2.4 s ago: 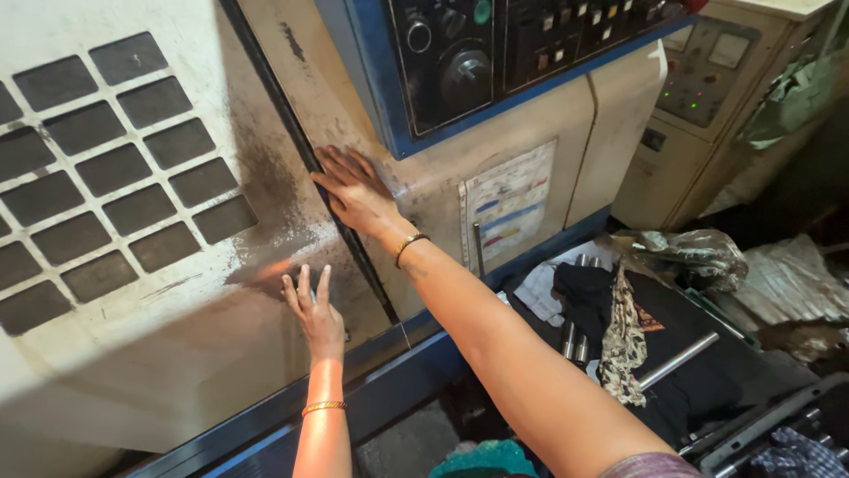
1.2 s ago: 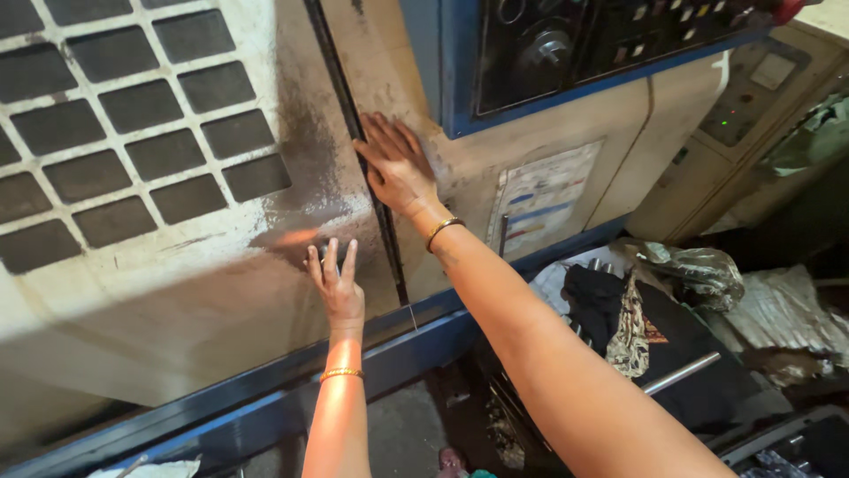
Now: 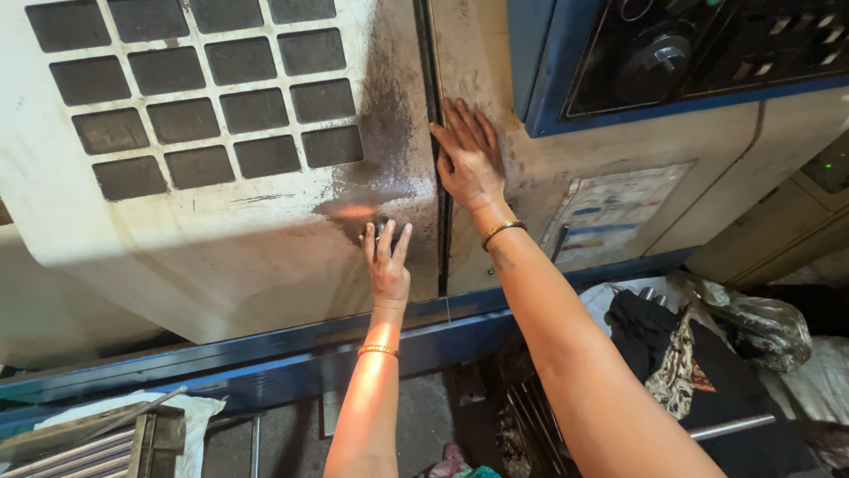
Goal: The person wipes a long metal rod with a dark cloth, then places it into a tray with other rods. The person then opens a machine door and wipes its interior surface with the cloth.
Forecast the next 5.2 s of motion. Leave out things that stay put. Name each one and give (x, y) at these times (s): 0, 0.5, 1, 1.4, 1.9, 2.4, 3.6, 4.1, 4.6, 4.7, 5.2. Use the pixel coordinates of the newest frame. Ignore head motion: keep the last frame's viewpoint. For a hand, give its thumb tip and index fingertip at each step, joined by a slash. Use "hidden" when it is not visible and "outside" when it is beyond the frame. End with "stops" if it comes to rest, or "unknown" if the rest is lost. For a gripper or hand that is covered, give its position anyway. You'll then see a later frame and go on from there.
beige sliding machine door with grid window: (252, 174) (252, 174) (252, 174) (252, 174) (252, 174) (252, 174) (252, 174) (252, 174) (252, 174) (252, 175) (218, 183)
left hand: (391, 251)/(410, 227) (392, 250)/(411, 228) (394, 249)/(411, 228) (394, 248)/(412, 227) (394, 251)/(410, 227) (380, 231)/(384, 194) (384, 233)/(391, 192) (382, 229)/(389, 192) (381, 234)/(392, 195) (380, 234)/(391, 195) (352, 239)/(362, 201)

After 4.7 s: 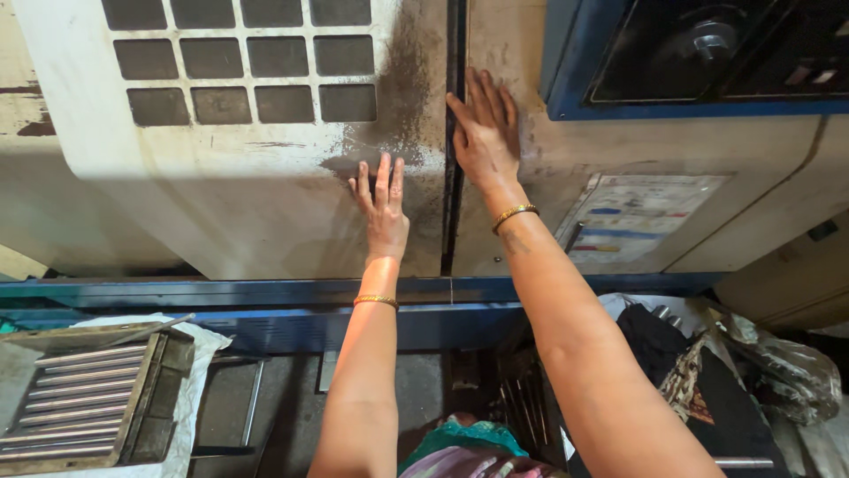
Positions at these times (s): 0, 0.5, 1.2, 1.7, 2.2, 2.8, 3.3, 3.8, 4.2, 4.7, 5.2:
beige sliding machine door with grid window: (268, 121) (236, 124) (172, 123) (112, 123) (67, 130) (1, 142) stops
left hand: (388, 200)/(401, 161) (359, 201)/(372, 163) (301, 206)/(310, 161) (249, 215)/(253, 162) (213, 220)/(210, 168) (177, 233)/(167, 180) (156, 233)/(147, 182) (162, 233)/(154, 185) (168, 234)/(159, 187) (172, 234)/(164, 188) (172, 235)/(161, 194)
right hand: (461, 126)/(450, 97) (459, 131)/(440, 101) (458, 128)/(442, 99) (453, 128)/(435, 100) (446, 132)/(432, 106) (445, 141)/(444, 127) (448, 142)/(456, 139) (441, 142)/(436, 118) (441, 141)/(434, 112) (444, 145)/(434, 116) (418, 146)/(413, 112)

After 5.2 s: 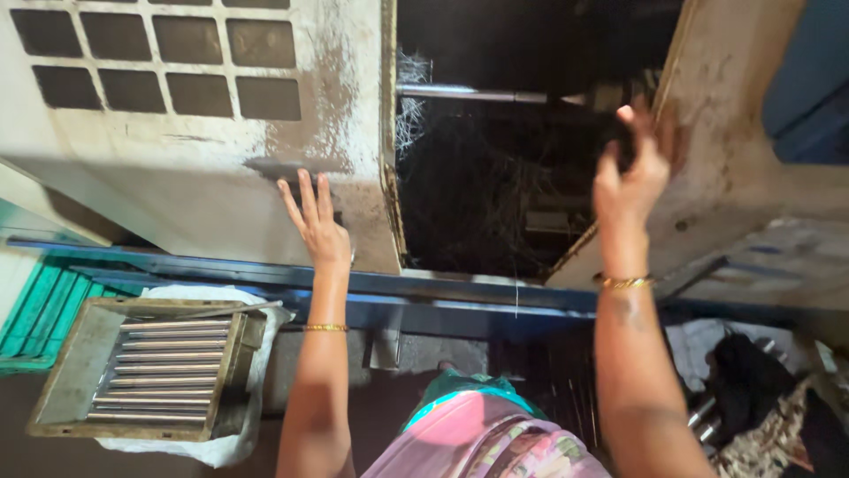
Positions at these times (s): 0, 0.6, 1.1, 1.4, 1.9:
shiny stepped metal rod: (470, 93) (470, 93) (483, 96) (484, 100) (503, 123)
left hand: (320, 215)/(324, 174) (361, 185)/(376, 147) (404, 135)/(392, 90) stops
right hand: (612, 148)/(620, 111) (457, 118)/(459, 105) (474, 86)/(467, 85) (478, 87)/(472, 85) (496, 110)/(488, 109)

